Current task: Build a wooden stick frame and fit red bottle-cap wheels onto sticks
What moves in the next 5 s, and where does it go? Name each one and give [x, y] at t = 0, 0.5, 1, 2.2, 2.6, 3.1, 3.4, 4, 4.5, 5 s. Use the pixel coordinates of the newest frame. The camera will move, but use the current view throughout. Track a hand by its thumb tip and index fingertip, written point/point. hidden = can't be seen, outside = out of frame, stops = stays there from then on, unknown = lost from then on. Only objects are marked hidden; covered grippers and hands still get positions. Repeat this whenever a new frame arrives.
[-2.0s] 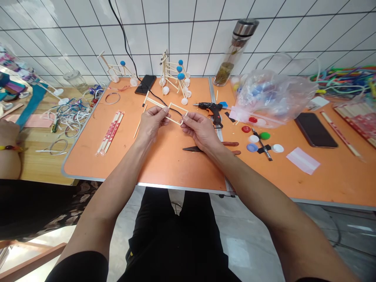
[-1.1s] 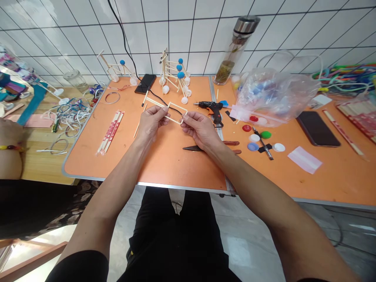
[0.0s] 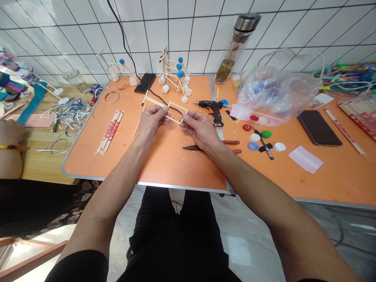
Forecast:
wooden stick frame: [165, 108] [166, 108] [165, 108] [165, 108] [165, 108] [165, 108] [165, 108] [158, 117] [161, 122] [172, 132]
left hand: [172, 103]/[165, 112] [171, 104]/[166, 113] [172, 104]/[166, 113] [171, 105]/[166, 113] [171, 105]/[166, 113] [171, 105]/[166, 112] [172, 104]/[166, 113] [161, 117]/[158, 123] [161, 121]/[158, 127] [180, 112]/[177, 120]
right hand: [181, 113]/[183, 116] [180, 113]/[184, 117] [180, 113]/[183, 117] [179, 115]/[183, 115] [179, 114]/[184, 115] [179, 115]/[184, 115] [179, 115]/[184, 116] [181, 115]/[186, 116] [180, 115]/[185, 116] [175, 119]/[182, 117]

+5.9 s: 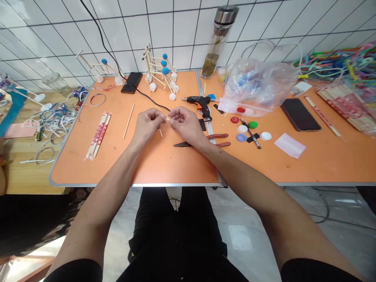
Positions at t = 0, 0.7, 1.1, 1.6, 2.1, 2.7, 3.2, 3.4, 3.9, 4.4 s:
short wooden stick: [167, 118] [161, 116] [155, 117] [155, 116] hidden hidden hidden hidden hidden [172, 131]
white bottle cap: [243, 128] [243, 128] [243, 128] [242, 128] [209, 131] [178, 121] [183, 125] [183, 126] [182, 124] [177, 123]
white bottle cap: [249, 113] [249, 113] [249, 113] [249, 113] [249, 113] [249, 113] [250, 110] [250, 109] [261, 98] [184, 118]
left hand: [166, 116]/[164, 119] [164, 108]/[155, 113] [161, 112]/[160, 109] [160, 110]/[156, 106] [188, 138]/[191, 134] [186, 122]/[183, 121] [189, 126]/[188, 126] [189, 126]/[188, 127] [185, 124]/[187, 126] [175, 115]/[182, 124]
right hand: [168, 121]/[169, 117] [166, 124]/[164, 120] [224, 110]/[214, 108] [245, 131]/[234, 130] [209, 133]/[207, 125] [273, 124]/[265, 117] unknown

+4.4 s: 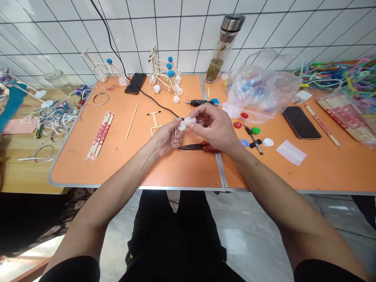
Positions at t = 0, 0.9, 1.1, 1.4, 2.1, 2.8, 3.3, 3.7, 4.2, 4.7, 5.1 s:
short wooden stick: [176, 133] hidden hidden hidden [179, 125] stops
white bottle cap: [182, 125] [186, 122] [187, 122] [188, 122] [189, 123] [188, 123] [188, 123] [189, 123] [190, 123] [186, 122] [187, 122]
left hand: [179, 118]/[187, 127] [199, 125]/[188, 124] [198, 125]/[188, 124] [198, 125]/[188, 124] [199, 128]/[189, 124] [199, 127]/[188, 123] [200, 130]/[187, 125] [199, 130]/[187, 125] [199, 131]/[189, 127] [198, 124]/[182, 124] [199, 123]/[182, 125]
right hand: [188, 125]/[191, 120] [185, 127]/[185, 121] [186, 127]/[186, 121] [186, 127]/[186, 122] [187, 128]/[185, 122] [187, 128]/[185, 123] [186, 129]/[185, 124] [185, 129]/[184, 123] [186, 129]/[184, 123] [185, 126]/[180, 116] [186, 127]/[179, 115]

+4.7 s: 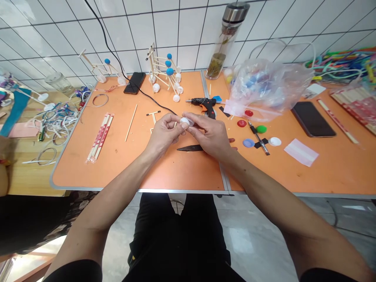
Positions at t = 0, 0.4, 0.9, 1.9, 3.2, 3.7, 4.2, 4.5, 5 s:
white bottle cap: [184, 123] [185, 123] [190, 122] [192, 121] [183, 123] [184, 123] [185, 124] [185, 125] [183, 128]
white bottle cap: [187, 122] [188, 122] [192, 120] [195, 119] [187, 125] [188, 125] [189, 125] [189, 126] [187, 128]
left hand: [197, 125]/[182, 124] [198, 124]/[181, 125] [200, 126]/[186, 125] [166, 129]/[178, 126] [192, 132]/[178, 125] [192, 128]/[184, 118] [189, 128]/[186, 120] [190, 130]/[186, 122] [192, 130]/[187, 124]
right hand: [185, 127]/[179, 117] [186, 128]/[178, 115] [189, 125]/[184, 114] [188, 122]/[187, 114] [184, 129]/[181, 120] [183, 130]/[184, 122] [184, 130]/[184, 122] [184, 130]/[184, 125] [189, 130]/[181, 126]

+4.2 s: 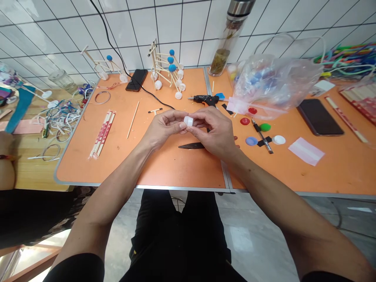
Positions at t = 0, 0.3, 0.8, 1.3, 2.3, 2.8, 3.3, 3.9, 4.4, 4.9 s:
left hand: [191, 124]/[187, 117] [192, 126]/[188, 118] [194, 127]/[188, 120] [192, 127]/[189, 122] [191, 129]/[191, 124] [197, 127]/[191, 120] [195, 128]/[190, 118] [195, 123]/[188, 123] [196, 123]/[191, 122] [193, 117]/[187, 123]

